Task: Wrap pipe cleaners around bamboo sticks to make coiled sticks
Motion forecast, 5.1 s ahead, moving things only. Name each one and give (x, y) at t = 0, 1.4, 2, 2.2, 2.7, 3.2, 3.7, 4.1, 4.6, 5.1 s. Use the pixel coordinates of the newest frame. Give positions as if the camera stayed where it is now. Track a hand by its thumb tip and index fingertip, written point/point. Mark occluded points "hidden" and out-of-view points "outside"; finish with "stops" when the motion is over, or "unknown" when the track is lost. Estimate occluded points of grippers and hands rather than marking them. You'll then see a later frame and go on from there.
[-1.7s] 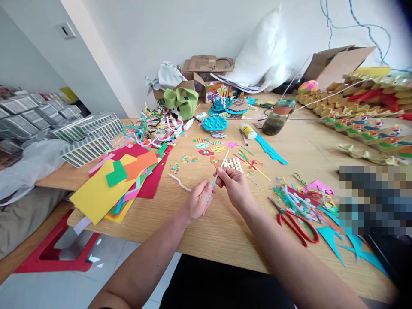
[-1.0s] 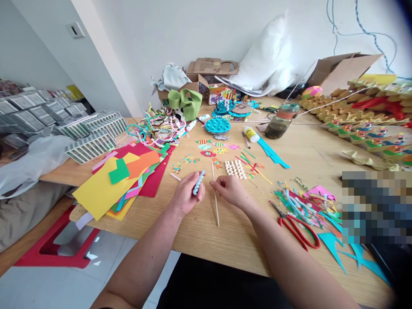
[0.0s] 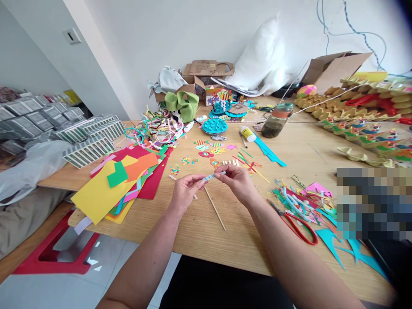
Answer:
light blue coiled pipe cleaner: (210, 177) (214, 176) (213, 179) (213, 178) (214, 179) (215, 182) (217, 184) stops
left hand: (206, 182)/(206, 177) (211, 186)/(209, 183) (212, 186)/(213, 187) (213, 189)/(212, 185) (215, 191)/(216, 189) (217, 193)/(216, 194) (220, 198)/(217, 200) (219, 197)/(217, 197) (219, 197)/(218, 196) (220, 199)/(218, 200)
right hand: (215, 175)/(216, 174) (215, 177)/(215, 174) (214, 176)/(214, 176) (214, 177)/(215, 177) (215, 175)/(215, 178) (214, 174)/(216, 180) (216, 177)/(220, 183) stops

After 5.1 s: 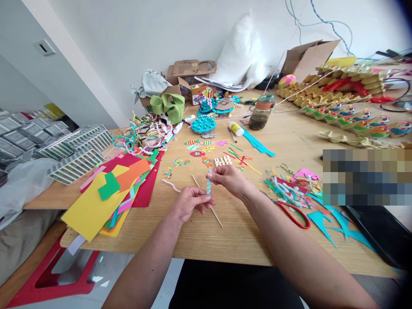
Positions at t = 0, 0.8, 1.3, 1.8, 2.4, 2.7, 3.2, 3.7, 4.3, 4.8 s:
light blue coiled pipe cleaner: (209, 184) (208, 183) (210, 182) (204, 194) (203, 196) (202, 197) (195, 186) (192, 183) stops
left hand: (213, 197)/(212, 199) (212, 196)/(212, 199) (212, 197)/(212, 199) (206, 188)/(203, 185) (208, 190)/(205, 188) (208, 191)/(206, 189) (195, 180)/(194, 180) (191, 178)/(191, 176) (189, 177)/(190, 177) (186, 176)/(185, 177)
right hand: (207, 175)/(211, 181) (207, 174)/(209, 180) (209, 172)/(210, 176) (201, 179)/(203, 183) (203, 181)/(205, 186) (203, 182)/(207, 188) (201, 176)/(203, 187) (196, 193)/(201, 196) stops

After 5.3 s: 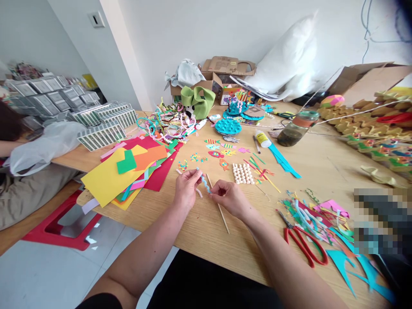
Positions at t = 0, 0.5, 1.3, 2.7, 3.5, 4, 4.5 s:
light blue coiled pipe cleaner: (205, 183) (205, 180) (204, 177) (215, 172) (215, 171) (219, 167) (220, 169)
left hand: (203, 171)/(202, 172) (205, 172)/(203, 172) (206, 172)/(205, 175) (213, 183)/(216, 185) (212, 184)/(215, 186) (217, 185)/(218, 187) (217, 183)/(218, 186)
right hand: (211, 196)/(212, 196) (208, 192)/(212, 196) (210, 187)/(209, 186) (220, 182)/(216, 185) (220, 185)/(215, 186) (218, 179)/(218, 182) (219, 180)/(217, 182)

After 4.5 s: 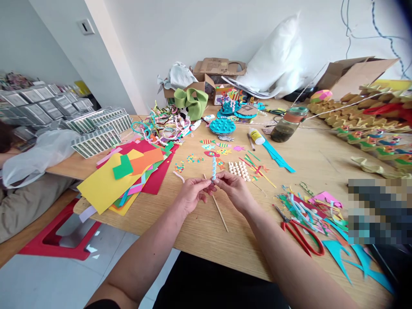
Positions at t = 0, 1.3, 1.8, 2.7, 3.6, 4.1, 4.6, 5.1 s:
light blue coiled pipe cleaner: (214, 168) (211, 171) (252, 163) (250, 170) stops
pale pink pipe cleaner: (183, 179) (183, 179) (183, 179) (183, 179) (187, 185) (190, 183) (214, 191) (224, 176)
left hand: (212, 182)/(215, 186) (212, 183)/(211, 190) (216, 186)/(215, 195) (219, 189)/(217, 199) (186, 167)/(183, 174) (187, 178)/(187, 181) (218, 186)/(217, 186) (220, 184)/(218, 186)
right hand: (214, 180)/(213, 181) (214, 180)/(215, 182) (254, 174)/(254, 179) (253, 176)/(253, 181) (211, 195)/(215, 197) (212, 193)/(215, 196) (229, 169)/(226, 175) (248, 160)/(241, 163)

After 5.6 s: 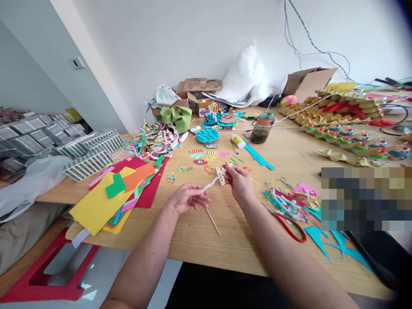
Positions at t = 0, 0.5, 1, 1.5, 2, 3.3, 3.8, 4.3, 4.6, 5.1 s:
bamboo stick: (207, 210) (207, 210) (207, 210) (207, 210) (208, 201) (195, 174) (200, 183) (195, 189) stops
pale pink pipe cleaner: (213, 182) (213, 180) (209, 176) (190, 156) (208, 165) (218, 172) (224, 175) (213, 185) stops
left hand: (204, 192)/(207, 194) (206, 194)/(204, 197) (200, 190)/(199, 187) (186, 175)/(184, 176) (198, 184)/(197, 182) (176, 169)/(162, 157) (205, 182)/(205, 183) (202, 187)/(205, 179) stops
right hand: (226, 164)/(223, 168) (225, 164)/(222, 165) (221, 168)/(222, 162) (201, 202)/(208, 202) (202, 191)/(203, 193) (216, 174)/(215, 174) (220, 170)/(217, 174) (205, 181)/(205, 184) (206, 180)/(206, 181) (206, 179)/(206, 180)

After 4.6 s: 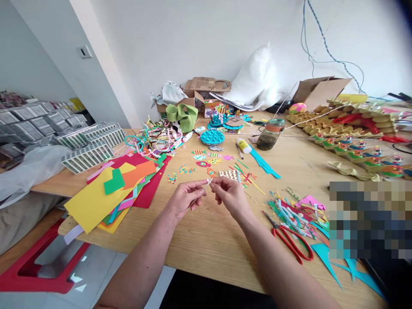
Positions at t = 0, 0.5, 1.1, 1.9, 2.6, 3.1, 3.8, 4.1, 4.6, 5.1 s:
pale pink pipe cleaner: (218, 191) (218, 190) (219, 191) (223, 199) (224, 201) stops
left hand: (206, 191)/(208, 181) (206, 190)/(208, 180) (205, 189)/(210, 180) (200, 192)/(211, 181) (206, 191)/(209, 183) (207, 184)/(206, 185) (208, 187)/(204, 190) stops

